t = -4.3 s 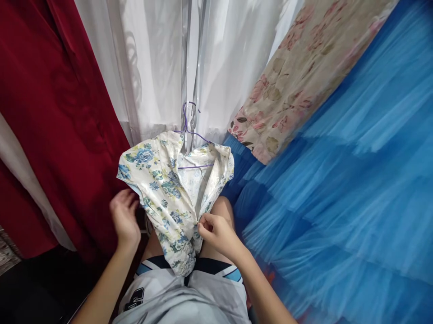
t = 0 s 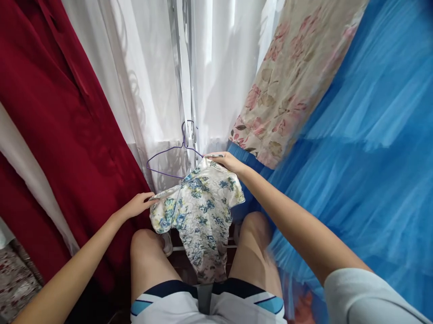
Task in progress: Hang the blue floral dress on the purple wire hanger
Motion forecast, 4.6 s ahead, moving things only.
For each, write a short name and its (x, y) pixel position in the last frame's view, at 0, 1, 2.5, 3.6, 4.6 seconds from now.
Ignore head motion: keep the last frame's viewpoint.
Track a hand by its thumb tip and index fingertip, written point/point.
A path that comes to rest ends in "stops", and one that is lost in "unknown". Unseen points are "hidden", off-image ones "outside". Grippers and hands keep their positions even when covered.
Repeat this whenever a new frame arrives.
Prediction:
blue floral dress: (202, 212) (199, 206) (194, 201) (193, 204) (193, 212)
purple wire hanger: (181, 158) (189, 152) (209, 144) (194, 152) (194, 152)
left hand: (160, 202)/(155, 206) (151, 167)/(151, 169) unknown
right hand: (210, 160)/(205, 159) (232, 175)/(227, 177) (223, 175)/(228, 153) (217, 228)/(217, 237) (206, 235)/(214, 244)

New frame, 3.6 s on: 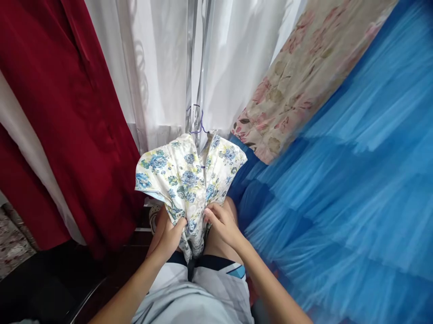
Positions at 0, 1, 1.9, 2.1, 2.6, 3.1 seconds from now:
left hand: (184, 218)/(182, 203) (172, 205)/(156, 188) (191, 224)/(191, 227) (192, 226)/(193, 229) (186, 183)/(190, 174) (172, 133)/(175, 137)
right hand: (210, 210)/(209, 218) (200, 214)/(206, 223) (201, 207)/(200, 212) (203, 170)/(203, 175) (201, 150)/(203, 157) (198, 166)/(204, 171)

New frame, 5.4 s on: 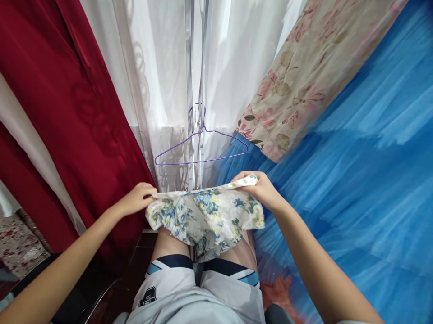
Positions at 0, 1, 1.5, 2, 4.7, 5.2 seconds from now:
blue floral dress: (206, 216) (198, 187) (198, 188) (199, 190) (184, 195) (189, 194)
left hand: (160, 200)/(157, 199) (159, 148)/(162, 145) unknown
right hand: (235, 188)/(233, 184) (236, 158)/(240, 157) unknown

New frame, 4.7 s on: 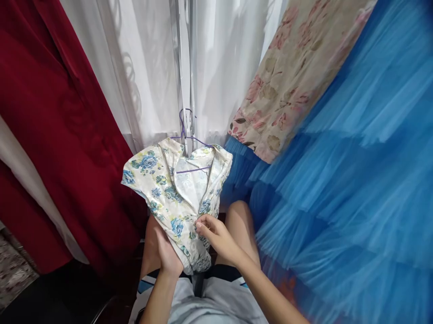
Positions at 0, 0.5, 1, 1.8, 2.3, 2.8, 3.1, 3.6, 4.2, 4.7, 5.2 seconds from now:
blue floral dress: (179, 202) (184, 201) (185, 204) (183, 195) (183, 194) (187, 199) (187, 198) (196, 198) (200, 240) (215, 255) (214, 203)
left hand: (161, 224)/(180, 212) (194, 230)/(187, 217) (182, 232)/(179, 220) (197, 229)/(197, 231) (195, 237)/(194, 240) (191, 160)/(193, 161) (169, 144)/(170, 146) (146, 174)/(146, 179) (204, 205)/(205, 210) (206, 233)/(210, 233) (180, 211)/(180, 218)
right hand: (199, 224)/(198, 228) (207, 222)/(212, 235) (210, 222)/(213, 231) (202, 189)/(200, 192) (195, 157)/(195, 160) (194, 162)/(198, 168) (191, 171)/(196, 176) (201, 198)/(202, 202) (205, 242)/(198, 226) (221, 219)/(219, 221) (241, 144)/(245, 148)

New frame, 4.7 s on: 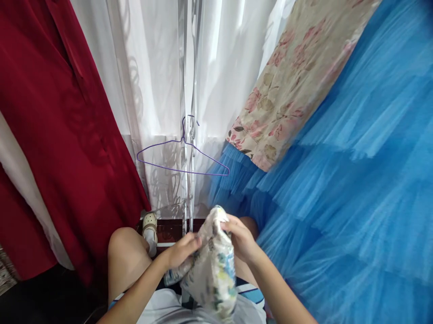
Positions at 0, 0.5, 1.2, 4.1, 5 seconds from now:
blue floral dress: (211, 261) (212, 208) (192, 206) (182, 193) (188, 203)
purple wire hanger: (183, 156) (183, 156) (183, 156) (211, 140) (197, 152)
left hand: (203, 238)/(206, 238) (177, 215)/(177, 222) (138, 188)/(142, 190) unknown
right hand: (219, 225)/(216, 226) (239, 151)/(243, 155) (205, 156)/(209, 161) (227, 172)/(230, 154) (193, 242)/(196, 237)

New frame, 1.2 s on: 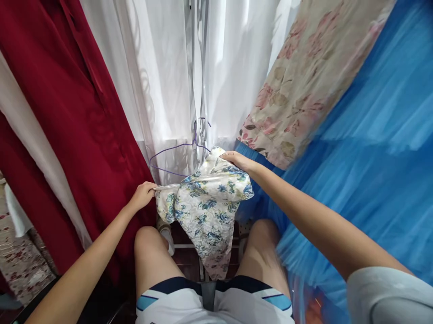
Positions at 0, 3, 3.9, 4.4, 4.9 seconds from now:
blue floral dress: (208, 207) (198, 195) (204, 205) (206, 216) (207, 206)
purple wire hanger: (189, 157) (224, 142) (210, 155) stops
right hand: (218, 157)/(223, 162) (242, 173)/(244, 155) (211, 243)/(213, 238) (219, 237)/(227, 248) (213, 242)/(217, 251)

